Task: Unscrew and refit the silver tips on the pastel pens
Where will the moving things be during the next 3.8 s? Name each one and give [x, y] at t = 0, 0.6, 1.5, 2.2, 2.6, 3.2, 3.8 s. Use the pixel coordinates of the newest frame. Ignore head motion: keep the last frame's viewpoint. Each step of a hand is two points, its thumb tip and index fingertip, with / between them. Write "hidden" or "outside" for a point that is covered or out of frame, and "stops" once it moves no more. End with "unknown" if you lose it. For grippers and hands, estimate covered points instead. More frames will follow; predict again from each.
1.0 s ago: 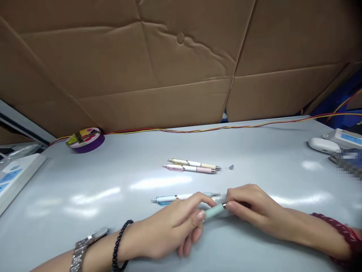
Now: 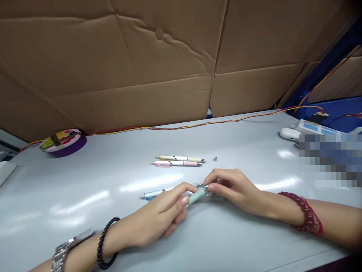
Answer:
mint green pen: [182, 204] [179, 203] [179, 195] [179, 203] [179, 208] [176, 192] [169, 189]
pale yellow pen: [180, 159] [180, 159] [180, 159] [180, 159] [180, 159] [180, 159] [216, 154]
silver pen tip: [207, 187] [209, 182] [209, 166] [207, 168] stops
silver pen tip: [203, 160] [203, 160] [203, 160] [203, 160] [203, 160] [203, 160] [254, 137]
left hand: [193, 195]/[200, 199] [194, 198]/[202, 185] [187, 188]/[195, 183] [189, 194]/[199, 189] [193, 203]/[197, 200] [175, 189]/[185, 189] [195, 230]/[183, 226]
right hand: [207, 186]/[207, 192] [210, 184]/[205, 184] [212, 171]/[205, 167] [210, 186]/[207, 186] [208, 197]/[205, 197] [208, 156]/[203, 155] [251, 135]/[245, 138]

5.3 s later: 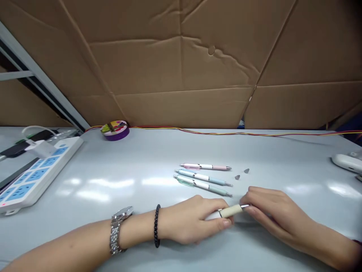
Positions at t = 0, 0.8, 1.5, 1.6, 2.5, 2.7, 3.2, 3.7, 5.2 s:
pale yellow pen: [215, 215] [215, 214] [215, 213] [215, 214] [215, 214] [215, 214] [215, 214] [214, 210] [204, 189]
silver pen tip: [245, 206] [246, 205] [246, 202] [247, 203] [246, 202] [247, 203] [253, 203] [262, 183] hidden
left hand: [234, 224]/[233, 228] [229, 224]/[234, 228] [228, 224]/[236, 228] [228, 224]/[236, 228] [227, 224]/[236, 227] [227, 224]/[236, 228] [233, 226]/[237, 229] [236, 215]/[235, 225] outside/[266, 264]
right hand: [246, 211]/[244, 212] [251, 222]/[242, 212] [249, 205]/[241, 206] [250, 206]/[242, 206] [246, 205]/[244, 212] [248, 210]/[240, 203] [252, 207]/[247, 206] [261, 179]/[270, 191] [239, 165]/[231, 164]

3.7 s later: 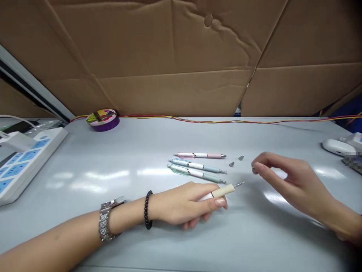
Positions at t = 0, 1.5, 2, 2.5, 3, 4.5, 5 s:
pale yellow pen: [206, 197] [197, 176] stops
pink pen: [200, 156] [200, 156] [228, 143] [257, 181] [222, 203] [219, 210] [217, 207]
silver pen tip: [255, 169] hidden [241, 163] stops
silver pen tip: [223, 156] [223, 156] [251, 161] [295, 170] hidden [249, 207] [248, 201]
left hand: [228, 201]/[227, 211] [231, 266]/[254, 244] outside/[254, 245] [234, 252]/[256, 240] [242, 248]/[234, 205] [221, 217]/[250, 217] [232, 217]/[233, 181]
right hand: [254, 165]/[262, 177] [233, 152]/[225, 152] [259, 133]/[261, 141] [282, 164]/[279, 177] [243, 189]/[253, 200] [251, 209]/[247, 217] [252, 205]/[237, 201]

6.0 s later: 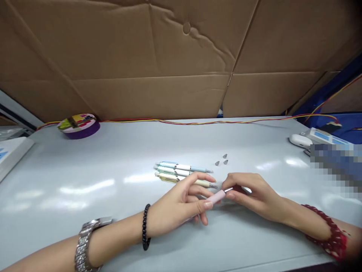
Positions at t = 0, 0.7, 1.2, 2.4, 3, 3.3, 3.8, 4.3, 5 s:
pink pen: [202, 206] [202, 203] [202, 212] [193, 212] [192, 211] [191, 211] [190, 211] [191, 211] [185, 209]
silver pen tip: [228, 190] [229, 190] [232, 205] [230, 199] [228, 198] [228, 196] [234, 195] [230, 195] [219, 186]
left hand: [218, 203]/[216, 183] [217, 199]/[216, 187] [223, 209]/[219, 205] [209, 175]/[205, 206] [214, 190]/[205, 205] [215, 190]/[205, 206] [214, 190]/[204, 206] [214, 189]/[205, 206] [213, 189]/[217, 197]
right hand: [225, 193]/[223, 198] [231, 190]/[225, 192] [238, 206]/[227, 201] [237, 198]/[226, 198] [233, 199]/[226, 197] [236, 198]/[229, 198] [237, 197]/[233, 197] [232, 198]/[228, 196] [231, 199]/[221, 185]

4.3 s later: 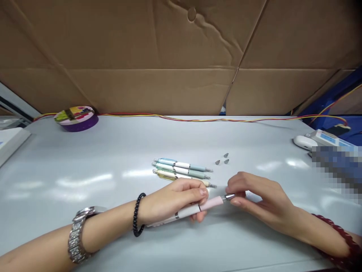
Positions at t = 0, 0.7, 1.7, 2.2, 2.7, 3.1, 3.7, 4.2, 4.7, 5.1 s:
pink pen: [188, 211] [182, 209] [182, 211] [184, 214] [186, 216] [185, 221] [187, 225] [191, 235] [192, 239] [192, 206]
silver pen tip: [230, 196] [219, 186] [222, 192] [223, 200] [226, 170] [229, 172] [233, 176] stops
left hand: [213, 190]/[202, 206] [212, 189]/[216, 197] [216, 195]/[218, 203] [219, 201]/[220, 210] [221, 210]/[223, 210] [215, 219]/[223, 220] [212, 228]/[210, 214] [206, 233]/[213, 232] [217, 250]/[217, 231] [213, 234]/[214, 226]
right hand: [232, 199]/[228, 197] [231, 201]/[220, 185] [235, 189]/[232, 197] [231, 200]/[223, 202] [232, 173]/[225, 172] [228, 175]/[219, 166] [246, 214]/[250, 213] [239, 234]/[239, 234] [232, 256]/[224, 245] [216, 215]/[208, 215]

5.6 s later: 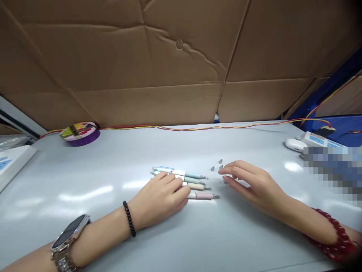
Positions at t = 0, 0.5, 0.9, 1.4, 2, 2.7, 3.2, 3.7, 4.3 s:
pink pen: [189, 195] [182, 188] [185, 186] [185, 185] [183, 185] [186, 198] [188, 194] [190, 198] [192, 207]
silver pen tip: [225, 181] [224, 180] [225, 181] hidden hidden [225, 182] [229, 182] [220, 189] hidden
left hand: [185, 193]/[181, 197] [179, 188]/[186, 169] [182, 189]/[185, 176] [182, 188]/[179, 189] [180, 190]/[176, 187] [185, 200]/[179, 201] [185, 196]/[180, 201] [188, 198]/[183, 203] [194, 206]/[184, 211]
right hand: [226, 179]/[218, 177] [226, 184]/[218, 182] [228, 182]/[219, 183] [223, 192]/[211, 183] [221, 192]/[204, 186] [226, 186]/[216, 178] [228, 187]/[223, 185] [224, 189]/[215, 188] [226, 205]/[216, 203]

